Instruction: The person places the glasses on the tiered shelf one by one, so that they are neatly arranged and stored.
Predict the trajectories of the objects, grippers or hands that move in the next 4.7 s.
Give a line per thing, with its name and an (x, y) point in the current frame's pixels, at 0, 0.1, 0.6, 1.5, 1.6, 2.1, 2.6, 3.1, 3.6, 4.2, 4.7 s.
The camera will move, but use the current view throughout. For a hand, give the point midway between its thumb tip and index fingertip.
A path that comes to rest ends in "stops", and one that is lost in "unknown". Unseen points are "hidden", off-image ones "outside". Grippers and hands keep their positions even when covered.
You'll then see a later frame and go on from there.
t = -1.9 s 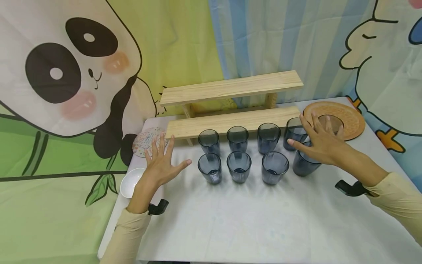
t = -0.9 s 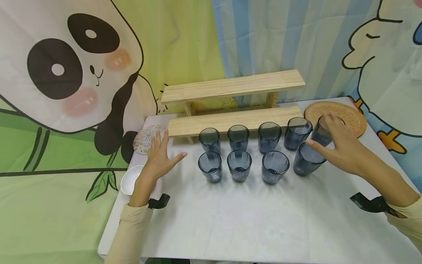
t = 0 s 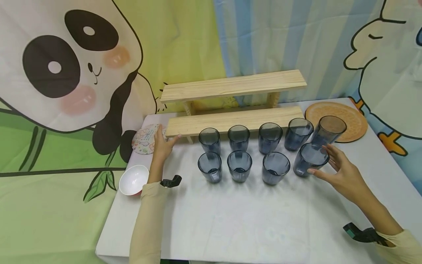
blue translucent glass: (309, 160) (309, 160) (309, 160) (311, 159) (312, 157) (324, 132) (317, 80) (301, 57) (294, 60) stops
right hand: (320, 156) (318, 158) (311, 161) (309, 161) (311, 159) (320, 134) (313, 83) (297, 57) (292, 56) (292, 57) (317, 73)

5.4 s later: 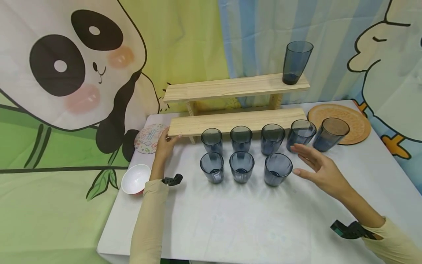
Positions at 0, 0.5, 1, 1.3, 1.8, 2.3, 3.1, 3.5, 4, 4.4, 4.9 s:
blue translucent glass: (277, 169) (277, 169) (277, 169) (278, 166) (283, 152) (281, 97) (267, 64) stops
right hand: (293, 158) (276, 171) (275, 170) (275, 168) (279, 155) (277, 97) (262, 62) (263, 60) (264, 61) (273, 68) (269, 115)

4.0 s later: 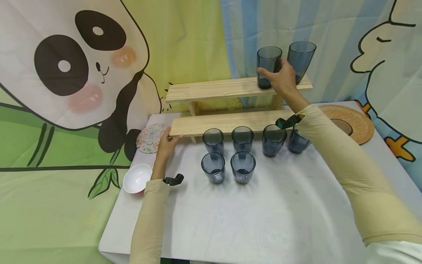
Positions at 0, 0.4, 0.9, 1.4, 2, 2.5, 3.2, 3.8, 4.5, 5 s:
blue translucent glass: (243, 167) (243, 167) (243, 167) (243, 167) (242, 168) (244, 167) (248, 142) (241, 83) (237, 68) (237, 70)
right hand: (266, 61) (275, 68) (271, 115) (248, 166) (241, 169) (243, 169) (246, 145) (238, 84) (233, 68) (235, 66)

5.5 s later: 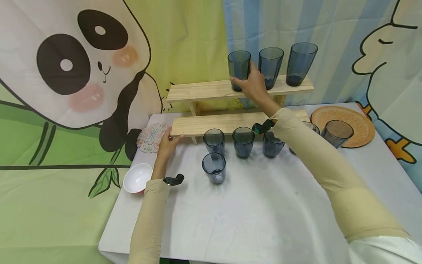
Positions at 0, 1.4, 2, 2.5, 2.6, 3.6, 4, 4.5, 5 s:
blue translucent glass: (214, 168) (214, 168) (214, 168) (213, 167) (213, 166) (206, 96) (207, 78) (208, 74) (209, 74)
right hand: (240, 66) (217, 165) (211, 169) (210, 169) (210, 168) (202, 97) (204, 75) (206, 67) (209, 68)

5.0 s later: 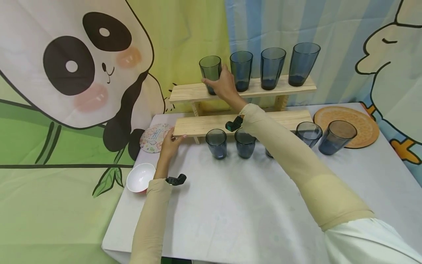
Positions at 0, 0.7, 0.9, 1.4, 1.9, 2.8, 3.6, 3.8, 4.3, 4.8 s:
blue translucent glass: (337, 137) (337, 137) (337, 137) (337, 137) (338, 137) (347, 113) (263, 98) (237, 99) (200, 93) (182, 81)
right hand: (212, 69) (258, 87) (304, 93) (345, 126) (335, 139) (343, 112) (258, 99) (234, 101) (197, 95) (179, 76)

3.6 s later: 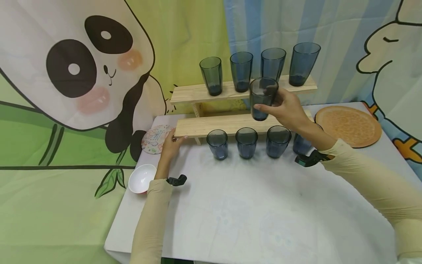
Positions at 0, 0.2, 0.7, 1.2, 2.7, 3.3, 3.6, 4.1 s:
blue translucent glass: (262, 98) (237, 100) (200, 94) (182, 82) stops
right hand: (258, 99) (234, 102) (197, 96) (179, 77) (180, 77) (188, 95) (242, 88) (313, 120)

